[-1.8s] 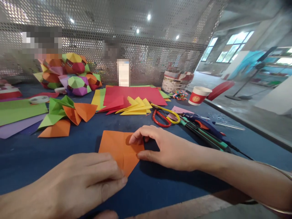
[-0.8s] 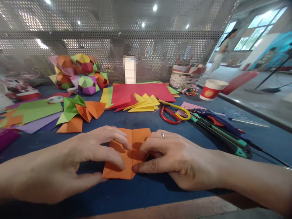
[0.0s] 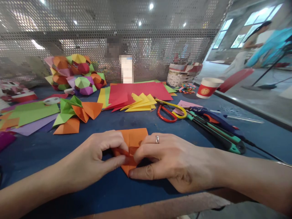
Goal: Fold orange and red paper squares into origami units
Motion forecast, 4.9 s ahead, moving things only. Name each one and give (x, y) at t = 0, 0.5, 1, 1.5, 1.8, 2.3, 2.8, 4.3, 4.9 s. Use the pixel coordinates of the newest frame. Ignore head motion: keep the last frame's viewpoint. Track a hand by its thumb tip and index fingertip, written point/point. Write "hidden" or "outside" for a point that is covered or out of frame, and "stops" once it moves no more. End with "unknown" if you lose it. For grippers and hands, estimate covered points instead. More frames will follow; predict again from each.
left hand: (125, 152)/(124, 161) (127, 154)/(121, 162) (126, 154)/(120, 160) (125, 151)/(110, 154) (122, 149)/(108, 151) (121, 146)/(108, 146) (109, 139)/(106, 140) (110, 143)/(116, 135) (103, 166)/(126, 174)
right hand: (151, 165)/(129, 179) (151, 164)/(126, 173) (147, 171)/(124, 179) (146, 171)/(123, 180) (147, 172)/(122, 179) (147, 172)/(122, 179) (148, 172)/(122, 179) (149, 172)/(123, 179) (146, 175)/(121, 176)

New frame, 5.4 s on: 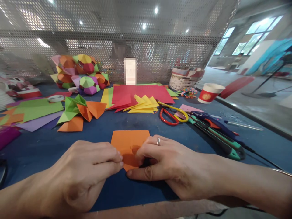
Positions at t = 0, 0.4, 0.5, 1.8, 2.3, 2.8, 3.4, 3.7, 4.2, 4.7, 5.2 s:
orange origami paper: (130, 148) (130, 150) (131, 150) (137, 152) (134, 150) (133, 150) (134, 148) (136, 149) stops
left hand: (105, 162)/(122, 173) (106, 160)/(122, 172) (106, 160)/(124, 170) (125, 164)/(136, 166) (118, 173)/(140, 180) (108, 176)/(134, 176) (132, 165)/(121, 174) (133, 164)/(122, 174) (131, 166)/(125, 174) (108, 156)/(125, 163) (108, 157)/(131, 157)
right hand: (149, 175)/(126, 179) (155, 158)/(133, 170) (158, 146)/(134, 150) (147, 183)/(147, 176) (137, 154)/(147, 154) (140, 151)/(146, 154) (139, 158)/(140, 147) (141, 155)/(140, 139) (150, 136)/(145, 127) (160, 134)/(147, 140) (149, 141)/(141, 146)

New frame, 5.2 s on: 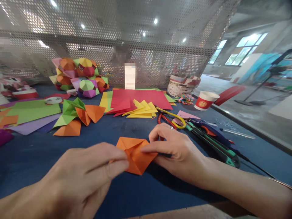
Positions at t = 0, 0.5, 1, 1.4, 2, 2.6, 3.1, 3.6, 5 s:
orange origami paper: (136, 155) (132, 159) (130, 157) (130, 157) (132, 155) (133, 155) (133, 154) (134, 156) (126, 119)
left hand: (106, 165)/(130, 165) (103, 180)/(132, 184) (103, 183)/(134, 187) (105, 181)/(131, 183) (117, 183)/(133, 182) (121, 186)/(135, 184) (122, 185)/(136, 185) (123, 147)/(130, 138) (121, 115)/(122, 114)
right hand: (148, 148)/(140, 153) (141, 181)/(142, 181) (132, 162)/(144, 163) (132, 161)/(145, 162) (137, 160)/(140, 147) (135, 174)/(139, 144) (150, 156)/(140, 142) (137, 171)/(138, 133) (126, 115)/(128, 118)

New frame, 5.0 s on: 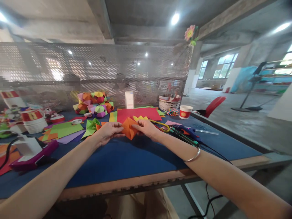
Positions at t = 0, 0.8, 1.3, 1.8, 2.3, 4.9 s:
orange origami paper: (129, 128) (127, 131) (126, 133) (125, 134) (125, 135) (130, 125)
right hand: (129, 125)/(130, 128) (127, 131)/(128, 132) (126, 133)/(129, 135) stops

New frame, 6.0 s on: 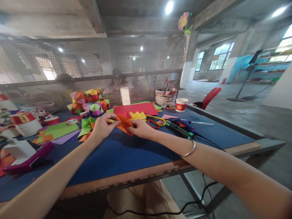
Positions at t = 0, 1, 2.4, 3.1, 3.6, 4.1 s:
orange origami paper: (125, 125) (125, 124) (123, 120) (122, 125) (121, 126) (120, 128)
left hand: (120, 119)/(118, 118) (124, 125)/(124, 125) (125, 126)/(125, 126) (125, 124)/(125, 121) (125, 122)/(124, 120) (121, 119)/(120, 118)
right hand: (121, 129)/(123, 129) (123, 124)/(124, 124) (125, 124)/(130, 127) (125, 128)/(128, 131) stops

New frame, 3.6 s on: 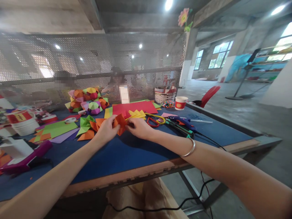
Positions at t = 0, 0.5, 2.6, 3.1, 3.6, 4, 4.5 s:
left hand: (124, 121)/(123, 119) (121, 118)/(120, 116) (124, 124)/(124, 125) (124, 120)/(124, 120) unknown
right hand: (125, 127)/(127, 130) (126, 127)/(125, 129) (121, 127)/(121, 128) (126, 127)/(124, 122) (125, 128)/(123, 125) stops

